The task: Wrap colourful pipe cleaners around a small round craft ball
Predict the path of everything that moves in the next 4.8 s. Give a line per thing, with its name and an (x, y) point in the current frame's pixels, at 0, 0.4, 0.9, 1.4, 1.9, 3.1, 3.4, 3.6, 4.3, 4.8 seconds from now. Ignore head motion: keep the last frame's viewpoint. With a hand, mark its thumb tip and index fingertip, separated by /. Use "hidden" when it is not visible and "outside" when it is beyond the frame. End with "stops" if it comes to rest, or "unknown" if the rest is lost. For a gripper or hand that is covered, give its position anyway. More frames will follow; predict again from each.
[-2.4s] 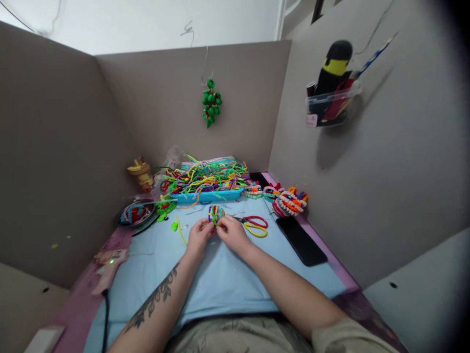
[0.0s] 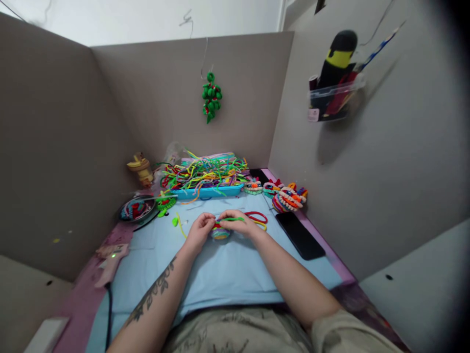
left hand: (216, 219)/(215, 219) (215, 221)/(213, 219) (216, 220)/(216, 220) (216, 220)/(214, 227) (213, 218)/(212, 224) (216, 220)/(216, 220) (217, 221)/(216, 222) (210, 216)/(210, 211) (213, 216)/(215, 222) (221, 224)/(219, 230)
right hand: (220, 223)/(218, 222) (221, 220)/(220, 219) (222, 222)/(220, 223) (225, 219)/(221, 221) (223, 222)/(221, 212) (219, 222)/(222, 225) (221, 222)/(224, 224) (227, 217)/(230, 220) (226, 219)/(224, 212) (226, 220)/(227, 212)

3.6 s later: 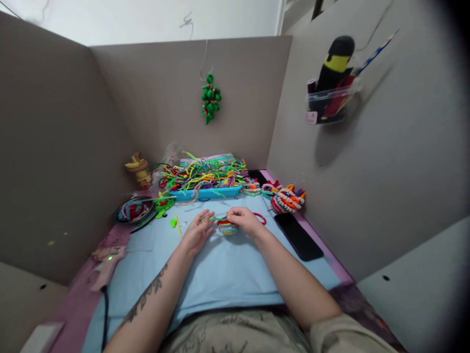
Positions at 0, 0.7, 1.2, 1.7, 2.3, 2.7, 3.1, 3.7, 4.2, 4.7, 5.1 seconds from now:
multicoloured pipe cleaner craft ball: (226, 227) (220, 226) (226, 231) (220, 235) (223, 233) (221, 229) (220, 230) (225, 229) (209, 209) (207, 214) (209, 215)
left hand: (210, 218)/(210, 212) (212, 218)/(214, 223) (220, 225)/(219, 232) (219, 224)/(218, 233) (218, 223)/(217, 232) (217, 222)/(216, 229) (217, 222)/(217, 229) (219, 226)/(219, 230) (203, 213)/(201, 214) stops
right hand: (227, 218)/(229, 221) (226, 221)/(223, 213) (225, 221)/(226, 213) (226, 226)/(220, 225) (226, 221)/(222, 217) (224, 224)/(222, 222) (224, 226)/(222, 227) (227, 224)/(227, 213) (223, 215)/(222, 215) (211, 227)/(211, 228) (214, 226)/(213, 230)

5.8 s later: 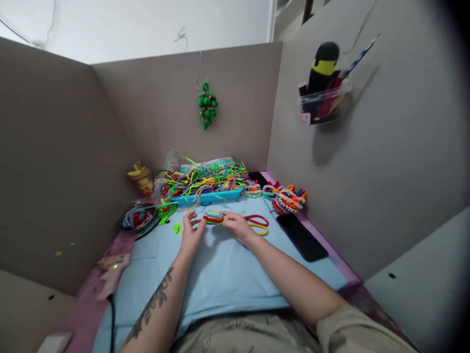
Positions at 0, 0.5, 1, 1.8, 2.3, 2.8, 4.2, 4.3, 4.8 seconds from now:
multicoloured pipe cleaner craft ball: (214, 218) (215, 226) (215, 228) (215, 233) (215, 232) (216, 235) stops
left hand: (205, 221)/(198, 212) (217, 232)/(219, 219) (218, 231)/(221, 222) (205, 234)/(215, 221) (206, 234)/(216, 221) (207, 234)/(215, 222) (212, 231)/(213, 220) (212, 231)/(213, 220) (217, 237)/(219, 224)

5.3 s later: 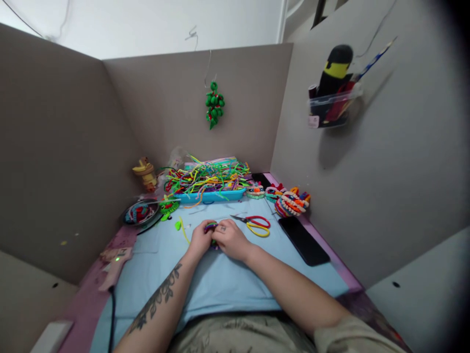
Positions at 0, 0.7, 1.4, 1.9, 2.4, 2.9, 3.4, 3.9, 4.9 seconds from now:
multicoloured pipe cleaner craft ball: (213, 235) (226, 230) (213, 220) (218, 224) (217, 224) (215, 222) (219, 226) stops
left hand: (211, 231)/(216, 224) (221, 236)/(220, 213) (221, 229)/(212, 208) (226, 233)/(220, 213) (224, 232)/(218, 213) (220, 227)/(214, 210) (224, 233)/(221, 215) stops
right hand: (216, 238)/(213, 241) (232, 229)/(222, 222) (222, 222)/(223, 221) (222, 223)/(222, 217) (222, 222)/(225, 226) (220, 226)/(220, 223) (225, 226)/(225, 223) unknown

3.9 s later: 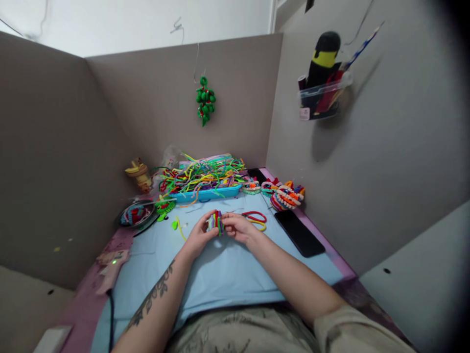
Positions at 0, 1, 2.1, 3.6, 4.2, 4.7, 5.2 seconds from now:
left hand: (219, 229)/(216, 211) (219, 228)/(216, 211) (214, 223)/(208, 210) (220, 230)/(217, 214) (212, 222)/(207, 208) (207, 216)/(205, 209) (203, 215)/(207, 215)

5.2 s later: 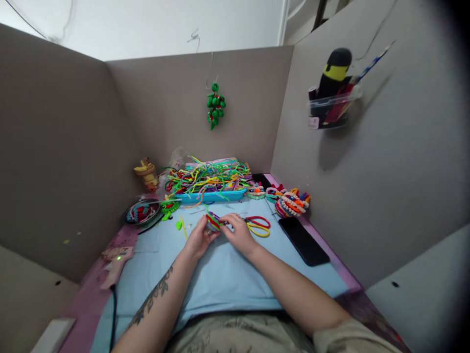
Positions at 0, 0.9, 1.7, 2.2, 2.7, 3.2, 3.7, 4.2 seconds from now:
multicoloured pipe cleaner craft ball: (214, 223) (220, 228) stops
left hand: (208, 216)/(212, 216) (226, 240)/(223, 216) (224, 236)/(222, 217) (225, 242)/(225, 224) stops
right hand: (222, 227)/(218, 223) (226, 219)/(228, 224) (229, 228)/(226, 226) (229, 228)/(225, 230) (229, 225)/(227, 227) (229, 224)/(230, 226) (230, 220)/(229, 222) (227, 221)/(230, 225)

